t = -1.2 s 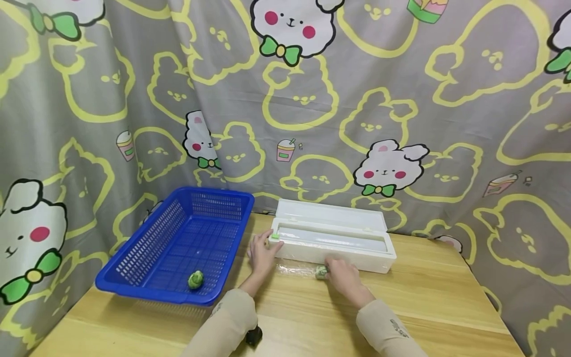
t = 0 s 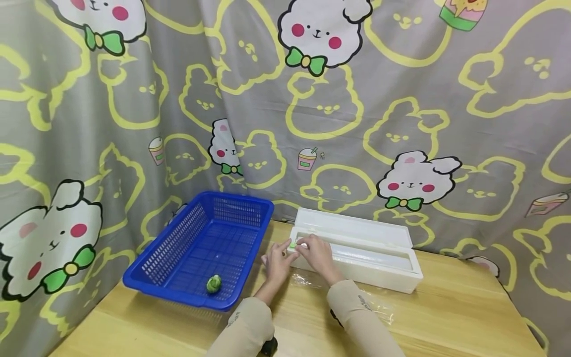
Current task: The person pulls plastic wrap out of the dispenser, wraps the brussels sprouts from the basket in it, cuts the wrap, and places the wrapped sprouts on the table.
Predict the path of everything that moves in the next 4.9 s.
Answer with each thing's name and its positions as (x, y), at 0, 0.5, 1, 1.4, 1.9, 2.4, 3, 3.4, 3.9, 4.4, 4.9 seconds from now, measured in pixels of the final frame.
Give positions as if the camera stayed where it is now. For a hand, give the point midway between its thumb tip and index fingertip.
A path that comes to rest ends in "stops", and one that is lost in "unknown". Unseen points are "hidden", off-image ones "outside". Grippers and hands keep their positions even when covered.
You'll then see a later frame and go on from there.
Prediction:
clear plastic wrap sheet: (319, 282) (319, 282) (319, 282) (319, 282) (319, 282) (361, 297) (355, 297) (350, 296) (343, 293) (345, 294) (352, 301)
green slide cutter: (293, 244) (299, 246) (384, 261) (416, 269) hidden hidden hidden (417, 270) stops
left hand: (295, 247) (296, 247) (295, 246) (295, 246) (300, 248) (303, 257) (300, 262) (301, 263) (299, 266) (303, 285) (307, 293)
right hand: (296, 247) (305, 249) (389, 265) (424, 272) (409, 277) (410, 282) (401, 281) (385, 297) (372, 297) (373, 305) (379, 314)

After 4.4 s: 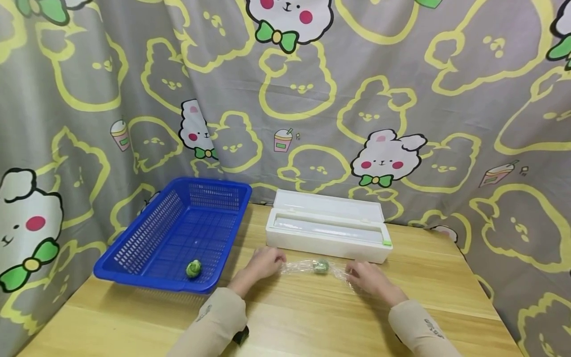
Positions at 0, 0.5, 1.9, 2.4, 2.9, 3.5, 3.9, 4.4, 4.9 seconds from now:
green brussels sprout: (320, 267) (324, 271) (326, 289) (327, 302) (327, 305) (324, 304) (324, 304) (326, 305) (323, 308)
clear plastic wrap sheet: (318, 268) (324, 273) (339, 311) (327, 313) (325, 313) (319, 311) (318, 308) (319, 302) (320, 302)
left hand: (283, 265) (287, 272) (320, 297) (321, 305) (324, 304) (322, 307) stops
right hand: (349, 278) (354, 285) (332, 294) (329, 315) (326, 311) (324, 332) (319, 333) (322, 314) (326, 311)

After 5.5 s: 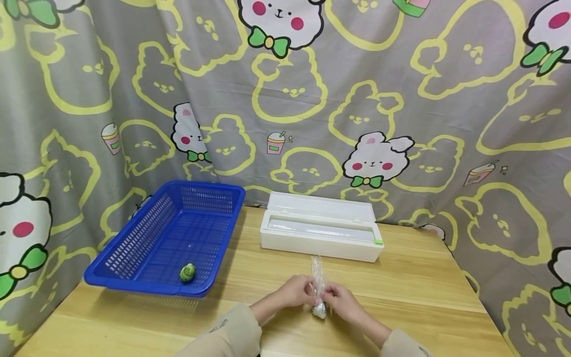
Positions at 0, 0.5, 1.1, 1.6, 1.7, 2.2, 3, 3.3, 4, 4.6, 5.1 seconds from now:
clear plastic wrap sheet: (319, 294) (319, 294) (320, 294) (320, 295) (320, 295) (320, 300) (320, 304) (318, 308) (320, 316) (321, 309) (322, 306)
left hand: (318, 300) (317, 299) (321, 303) (318, 302) (317, 301) (318, 300) (321, 304) (318, 305) (320, 306) (322, 311) (323, 312)
right hand: (321, 299) (321, 297) (326, 296) (324, 297) (325, 297) (322, 294) (327, 303) (323, 302) (323, 308) stops

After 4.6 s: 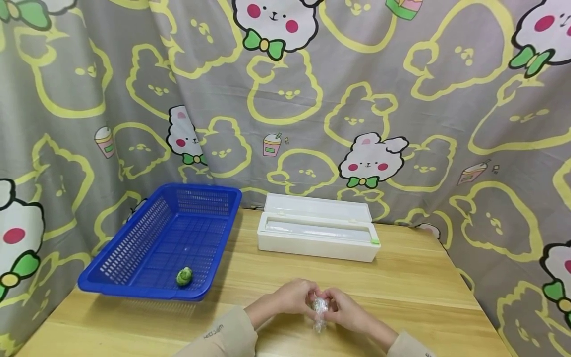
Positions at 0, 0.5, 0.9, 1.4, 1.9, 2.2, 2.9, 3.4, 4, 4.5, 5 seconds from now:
green brussels sprout: (319, 306) (319, 306) (329, 290) (320, 296) (318, 300) (316, 302) (316, 306) (315, 304) (317, 305) (365, 302) (394, 299)
clear plastic wrap sheet: (319, 310) (320, 307) (329, 290) (320, 297) (318, 301) (316, 303) (316, 307) (315, 305) (316, 306) (365, 303) (393, 300)
left hand: (320, 312) (321, 313) (322, 295) (319, 293) (318, 305) (317, 311) (314, 313) (312, 313) (295, 301) (285, 285) (274, 249)
right hand: (320, 310) (319, 311) (323, 298) (322, 309) (318, 306) (316, 309) (317, 312) (317, 308) (312, 311) (363, 309) (392, 303)

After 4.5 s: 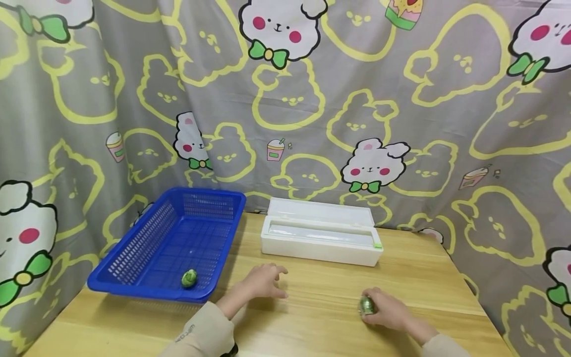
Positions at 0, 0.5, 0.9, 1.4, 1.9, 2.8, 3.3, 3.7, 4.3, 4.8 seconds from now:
green brussels sprout: (368, 305) (396, 302) stops
clear plastic wrap sheet: (367, 306) (395, 303) stops
left hand: (287, 287) (276, 252) (272, 234) (276, 230) (279, 234) (281, 233) (281, 220) (279, 229) (277, 222) (274, 216)
right hand: (365, 312) (394, 306) (393, 272) (371, 244) (368, 247) (371, 231) (370, 230) (367, 236) (372, 235) (373, 227)

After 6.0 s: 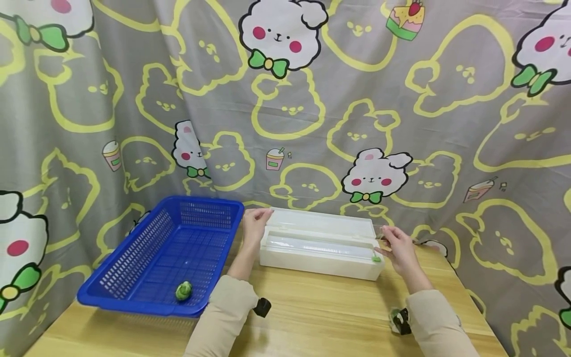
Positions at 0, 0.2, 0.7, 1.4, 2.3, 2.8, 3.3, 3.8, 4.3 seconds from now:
right hand: (385, 228) (385, 229) (386, 229) (391, 223) (399, 220) (403, 219) (409, 222) (416, 229) (420, 233)

